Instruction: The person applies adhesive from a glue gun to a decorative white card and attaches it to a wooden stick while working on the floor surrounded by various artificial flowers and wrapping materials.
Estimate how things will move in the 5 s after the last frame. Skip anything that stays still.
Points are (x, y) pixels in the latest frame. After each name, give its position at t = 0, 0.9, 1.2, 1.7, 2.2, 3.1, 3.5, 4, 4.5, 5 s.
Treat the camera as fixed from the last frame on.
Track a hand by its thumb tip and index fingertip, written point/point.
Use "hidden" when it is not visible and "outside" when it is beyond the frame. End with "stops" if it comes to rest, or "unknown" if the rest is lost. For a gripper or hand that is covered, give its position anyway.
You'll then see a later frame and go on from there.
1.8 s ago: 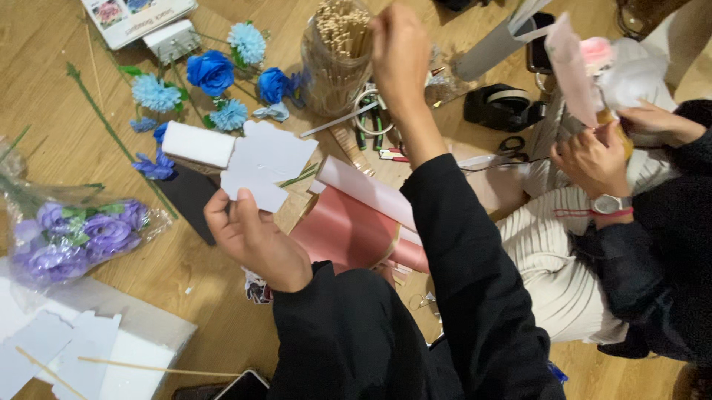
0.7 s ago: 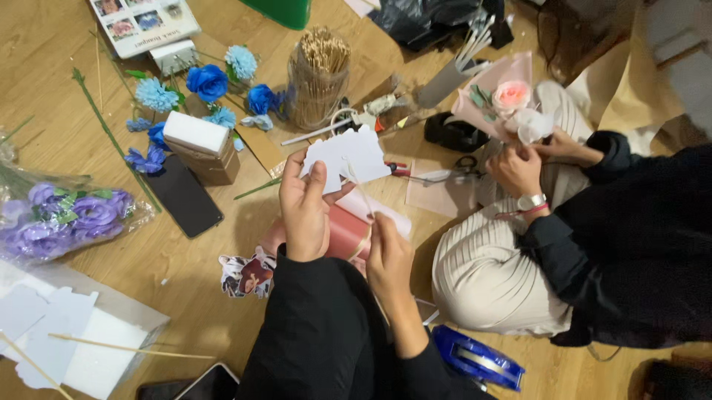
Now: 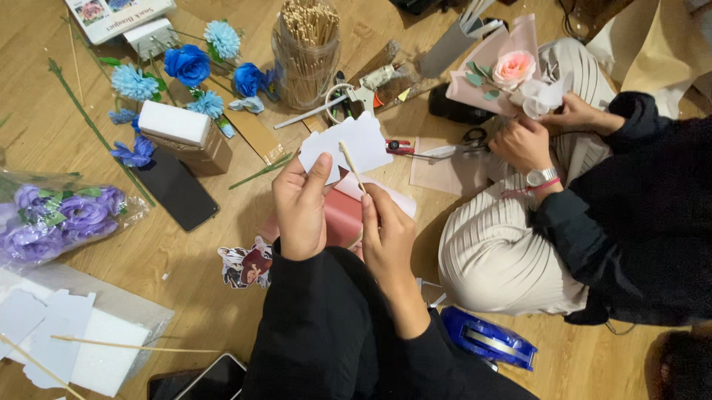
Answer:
white die-cut card: (346, 148) (373, 169) (437, 204) (519, 356) (496, 354) (496, 357) (509, 357) (505, 347) (503, 348) (509, 348)
thin wooden stick: (364, 193) (380, 211) (414, 257) (473, 395) (455, 391) (457, 396) (464, 389) (468, 379) (462, 383) (483, 392)
left hand: (326, 150)/(332, 147) (356, 160)/(363, 170) (426, 185)/(430, 206) (518, 337)/(512, 342) (500, 338)/(494, 341) (498, 341)/(493, 350) (503, 341)/(501, 346) (500, 335)/(497, 337) (495, 330)/(492, 340) (518, 344)/(502, 350)
right hand: (365, 199)/(360, 186) (382, 211)/(375, 212) (454, 252)/(424, 246) (523, 360)/(520, 346) (525, 358)/(524, 357) (546, 372)/(550, 354) (525, 369)/(548, 342) (523, 358)/(524, 353) (519, 358)/(543, 322) (519, 353)/(545, 319)

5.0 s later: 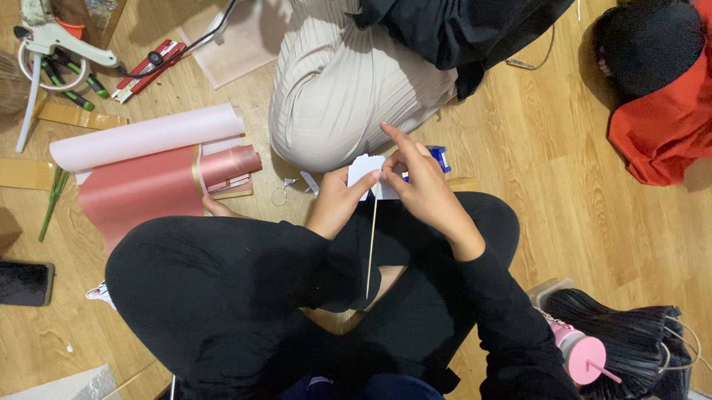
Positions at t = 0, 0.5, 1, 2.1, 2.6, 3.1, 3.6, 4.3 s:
white die-cut card: (374, 178) (370, 175) (369, 167) (373, 166) (373, 163) (375, 165) (369, 170) (366, 178)
thin wooden stick: (372, 234) (365, 229) (374, 225) (376, 219) (375, 223) (375, 223) (374, 230) (373, 230)
left hand: (383, 167)/(376, 183) (374, 166)/(368, 183) (363, 157)/(368, 164) (353, 163)/(361, 158) (356, 163)/(360, 150) (360, 160)/(363, 148) (363, 162)/(368, 150) (360, 163)/(366, 165)
right hand: (383, 176)/(382, 125) (386, 162)/(420, 105) (435, 164)/(433, 161) (449, 156)/(450, 156) (457, 142)/(455, 135) (390, 166)/(392, 126) (384, 161)/(386, 137) (379, 169)/(367, 140)

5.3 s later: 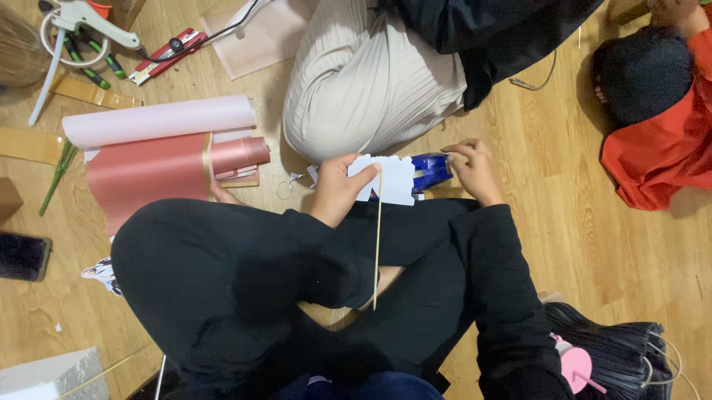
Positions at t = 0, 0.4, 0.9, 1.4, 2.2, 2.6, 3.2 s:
thin wooden stick: (378, 237) (385, 226) (377, 228) (387, 225) (385, 230) (383, 229) (387, 234)
left hand: (381, 166)/(377, 167) (368, 160)/(372, 159) (372, 167)/(374, 164) (369, 162)/(375, 144) (392, 174)/(397, 159) (381, 172)/(392, 160) (387, 171)/(390, 153)
right hand: (448, 159)/(445, 150) (439, 169)/(440, 168) (453, 170)/(456, 169) (415, 181)/(416, 163) (393, 181)/(404, 148) (394, 185)/(409, 147) (413, 182)/(419, 153)

